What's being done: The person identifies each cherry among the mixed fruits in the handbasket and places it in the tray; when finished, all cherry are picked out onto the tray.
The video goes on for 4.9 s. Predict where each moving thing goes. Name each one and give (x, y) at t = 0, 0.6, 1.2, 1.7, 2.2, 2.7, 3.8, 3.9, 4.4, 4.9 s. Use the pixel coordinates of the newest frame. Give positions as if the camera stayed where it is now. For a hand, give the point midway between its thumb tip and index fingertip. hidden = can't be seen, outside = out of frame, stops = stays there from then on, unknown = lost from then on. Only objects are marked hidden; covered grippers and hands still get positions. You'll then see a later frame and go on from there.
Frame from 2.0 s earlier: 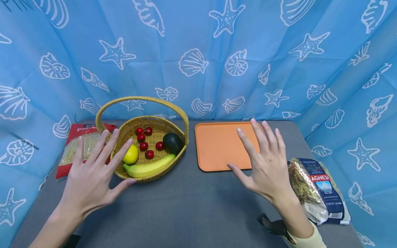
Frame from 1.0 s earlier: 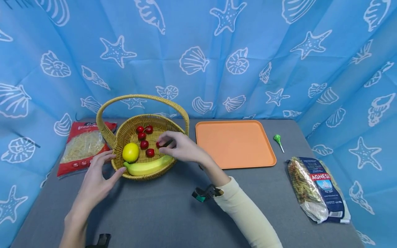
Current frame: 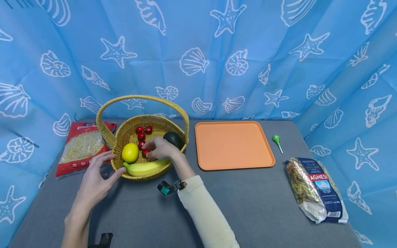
red cherry: (146, 152) (147, 147) (188, 151) (210, 134) (203, 132) stops
red cherry: (159, 145) (159, 145) (159, 145) (159, 145) (159, 145) (159, 145) (159, 145) (158, 145) (152, 147) (147, 148)
right hand: (148, 153) (149, 149) (189, 154) (210, 134) (204, 132) (203, 131) (163, 151) (156, 150) (148, 145) (148, 149)

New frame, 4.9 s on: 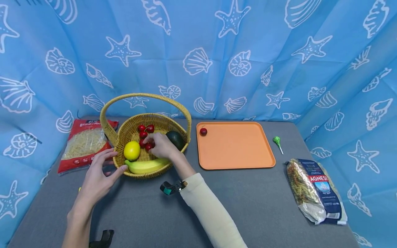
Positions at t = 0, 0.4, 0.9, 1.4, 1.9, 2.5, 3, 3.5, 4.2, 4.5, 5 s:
red cherry: (149, 147) (147, 150) (145, 147) (167, 150) (212, 139) (216, 129) stops
right hand: (150, 148) (149, 153) (146, 150) (169, 153) (213, 141) (219, 130) (219, 130) (219, 129) (183, 148) (157, 145) (144, 143)

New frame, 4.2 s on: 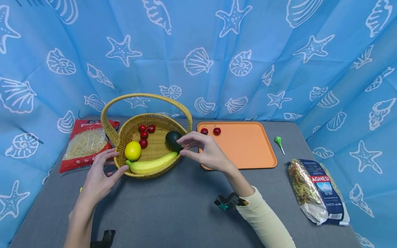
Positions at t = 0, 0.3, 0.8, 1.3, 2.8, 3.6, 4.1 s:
red cherry: (143, 143) (143, 143) (143, 143) (144, 145) (218, 135) (227, 130) (227, 131)
right hand: (184, 148) (158, 145) (145, 144) (145, 146) (220, 136) (229, 129) (231, 129)

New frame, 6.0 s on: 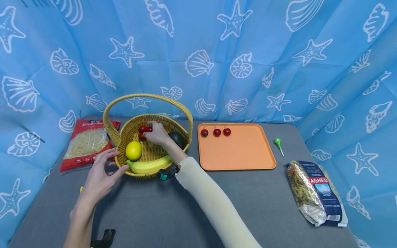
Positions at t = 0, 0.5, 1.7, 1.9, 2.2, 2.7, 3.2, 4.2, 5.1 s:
red cherry: (149, 130) (148, 129) (207, 148) (208, 148) (205, 150) stops
right hand: (149, 128) (148, 130) (209, 150) (210, 149) (207, 151) (208, 151) (202, 151) (145, 134) (146, 134)

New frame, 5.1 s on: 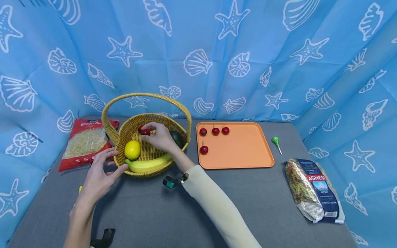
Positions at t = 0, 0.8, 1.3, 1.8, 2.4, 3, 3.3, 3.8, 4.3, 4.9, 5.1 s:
red cherry: (146, 132) (199, 148) (217, 148) stops
right hand: (145, 134) (200, 150) (219, 148) (218, 148) (215, 145) (171, 144) (156, 135) (143, 130) (140, 133) stops

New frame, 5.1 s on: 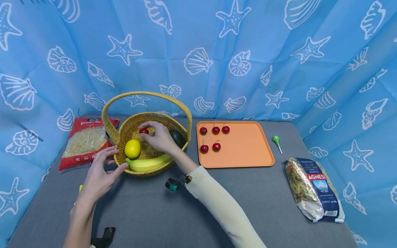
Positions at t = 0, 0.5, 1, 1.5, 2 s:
red cherry: (144, 132) (183, 148) (225, 141) (227, 145) (227, 145)
right hand: (144, 132) (186, 150) (228, 142) (230, 146) (230, 145)

